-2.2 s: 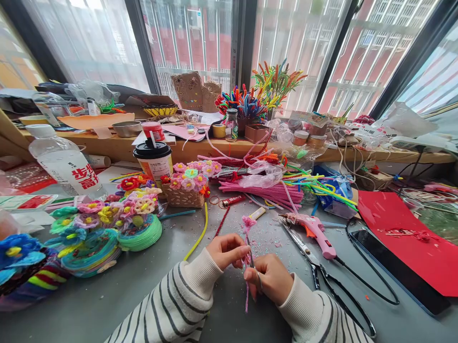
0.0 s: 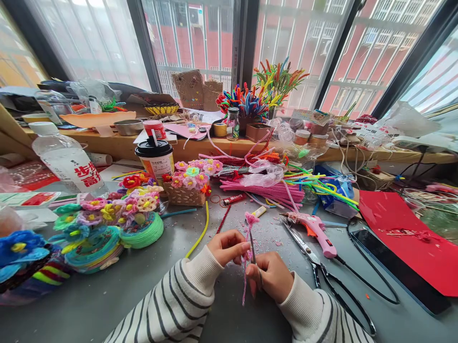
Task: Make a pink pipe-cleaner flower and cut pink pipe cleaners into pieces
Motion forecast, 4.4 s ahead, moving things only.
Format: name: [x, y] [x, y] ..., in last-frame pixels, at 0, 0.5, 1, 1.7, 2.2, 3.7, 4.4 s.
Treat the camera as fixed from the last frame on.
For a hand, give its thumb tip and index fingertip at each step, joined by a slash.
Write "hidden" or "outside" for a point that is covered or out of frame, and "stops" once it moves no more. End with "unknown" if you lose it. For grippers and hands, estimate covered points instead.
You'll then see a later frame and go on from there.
left hand: [252, 245]/[244, 250] [251, 245]/[243, 249] [250, 243]/[243, 248] [252, 245]/[244, 249] [254, 249]/[246, 252] [255, 254]/[248, 256] [256, 253]/[249, 256]

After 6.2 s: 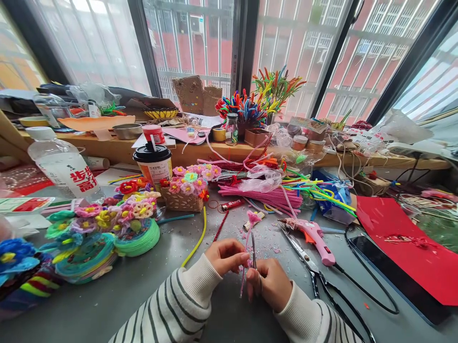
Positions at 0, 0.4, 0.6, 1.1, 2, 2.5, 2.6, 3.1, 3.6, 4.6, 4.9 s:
pink pipe-cleaner flower: [249, 237] [248, 239] [248, 238] [253, 237] [248, 232] [251, 231] [251, 230] [252, 232] [251, 231] [254, 230] [254, 228]
left hand: [251, 255]/[244, 259] [252, 260]/[244, 261] [253, 262]/[245, 260] [255, 266]/[244, 266] [250, 257]/[244, 261] stops
right hand: [248, 273]/[247, 301] [244, 273]/[251, 300] [245, 271]/[253, 298] [251, 262]/[250, 297] [245, 286]/[245, 309] [247, 281]/[244, 306] [246, 283]/[241, 307] [248, 280]/[243, 306] [245, 278]/[245, 310] [247, 271]/[244, 303] [248, 276]/[238, 301]

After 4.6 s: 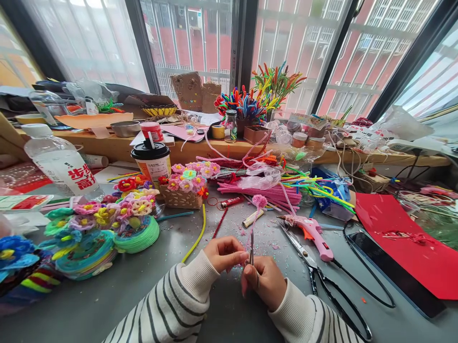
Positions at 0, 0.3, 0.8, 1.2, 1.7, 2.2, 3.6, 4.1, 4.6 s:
pink pipe-cleaner flower: [253, 227] [253, 225] [252, 225] [250, 226] [248, 225] [243, 225] [247, 226] stops
right hand: [245, 267]/[243, 298] [246, 271]/[237, 296] [245, 269]/[240, 296] [240, 268]/[245, 295] [243, 276]/[239, 302] [237, 274]/[244, 298] [242, 273]/[243, 300] [246, 274]/[241, 296] [242, 272]/[248, 299]

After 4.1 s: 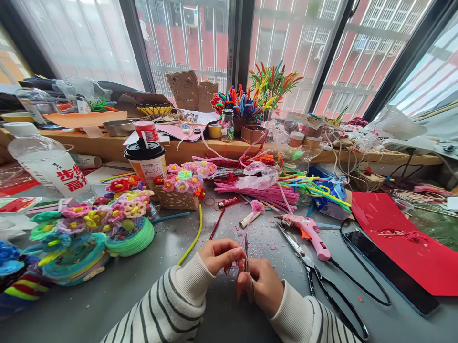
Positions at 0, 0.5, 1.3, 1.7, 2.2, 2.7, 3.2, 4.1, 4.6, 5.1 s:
pink pipe-cleaner flower: [248, 228] [246, 228] [249, 227] [247, 228] [245, 228] [243, 227] [240, 227] [253, 236] [248, 236] [244, 238]
left hand: [244, 251]/[244, 260] [246, 252]/[244, 261] [243, 251]/[242, 263] [244, 252]/[243, 261] [246, 255]/[241, 260] [247, 257]/[237, 259] [248, 259]/[237, 261] [251, 271]/[239, 271] [248, 260]/[242, 266] [248, 256]/[242, 262]
right hand: [243, 277]/[238, 299] [239, 275]/[245, 302] [242, 277]/[244, 308] [238, 273]/[247, 304] [237, 275]/[244, 304] [239, 285]/[241, 310] [236, 281]/[243, 309] [251, 272]/[242, 298] [243, 273]/[246, 304] [242, 278]/[243, 305]

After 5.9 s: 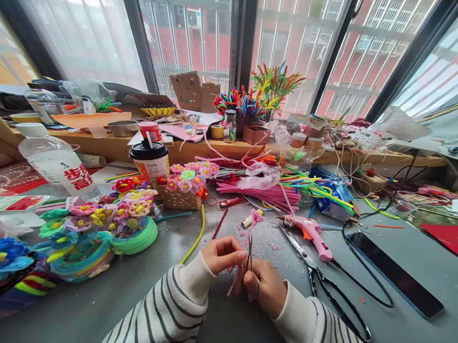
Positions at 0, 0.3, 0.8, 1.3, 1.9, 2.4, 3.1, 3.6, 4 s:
right hand: [249, 276]/[234, 296] [246, 280]/[241, 301] [246, 278]/[238, 297] [240, 277]/[242, 300] [243, 281]/[243, 306] [243, 270]/[244, 300] [239, 269]/[241, 291] [243, 276]/[240, 298] [244, 273]/[240, 296]

